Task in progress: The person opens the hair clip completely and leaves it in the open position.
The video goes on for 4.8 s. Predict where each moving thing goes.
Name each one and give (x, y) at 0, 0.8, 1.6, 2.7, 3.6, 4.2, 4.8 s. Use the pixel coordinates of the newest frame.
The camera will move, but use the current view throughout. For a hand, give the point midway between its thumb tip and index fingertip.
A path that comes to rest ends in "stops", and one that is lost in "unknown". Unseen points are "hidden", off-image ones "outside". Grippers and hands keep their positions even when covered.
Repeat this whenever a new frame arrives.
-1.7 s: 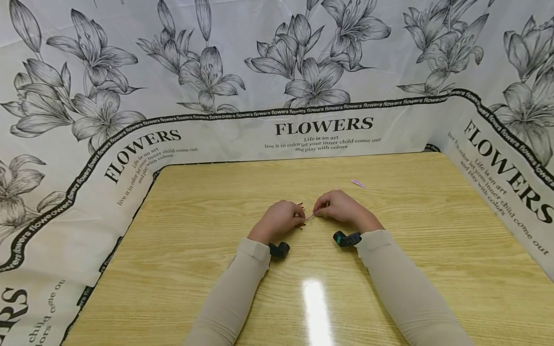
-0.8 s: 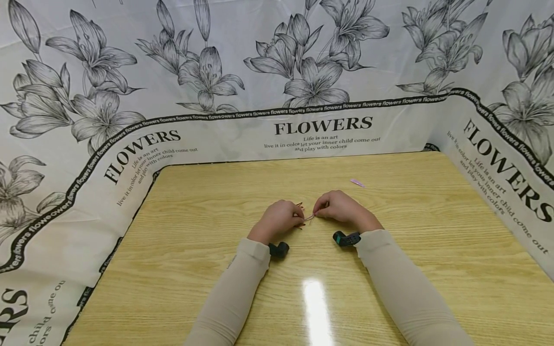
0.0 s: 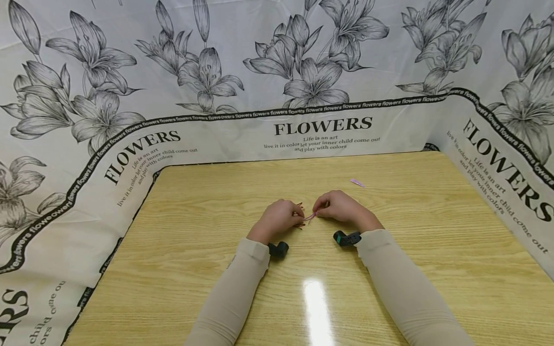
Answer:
left hand: (313, 219) (320, 207) (339, 192) (350, 180) (354, 182) (355, 181) (359, 182)
right hand: (322, 212) (332, 201) (356, 190) (366, 184) (370, 183) (370, 184) (369, 187)

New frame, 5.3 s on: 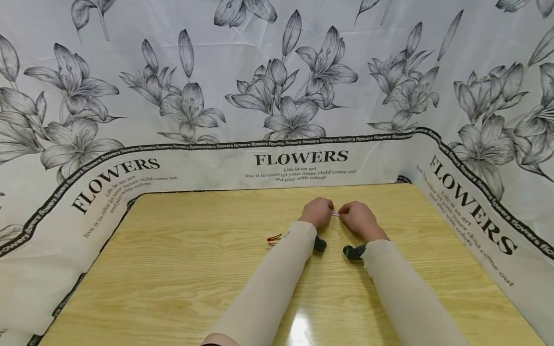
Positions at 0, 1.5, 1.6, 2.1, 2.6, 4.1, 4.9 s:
pink hair clip: (336, 214) (335, 213) (334, 213) (326, 210) (314, 209) (280, 213) (276, 215)
left hand: (339, 210) (337, 212) (337, 211) (330, 209) (317, 209) (284, 212) (279, 215)
right hand: (347, 214) (348, 213) (348, 213) (340, 208) (327, 208) (295, 212) (289, 214)

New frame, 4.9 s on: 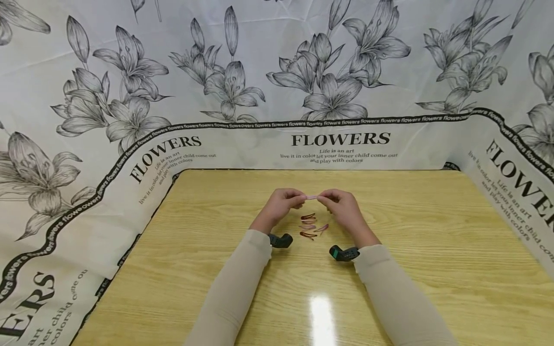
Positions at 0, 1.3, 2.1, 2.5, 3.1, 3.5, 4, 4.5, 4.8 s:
pink hair clip: (313, 197) (307, 200) (307, 200) (308, 199) (307, 198) (306, 200) (301, 207) (296, 211) (294, 213)
left hand: (314, 197) (310, 200) (310, 203) (310, 203) (309, 202) (308, 202) (304, 212) (300, 216) (298, 219)
right hand: (325, 197) (322, 200) (323, 201) (323, 200) (322, 201) (321, 202) (316, 208) (310, 214) (308, 214)

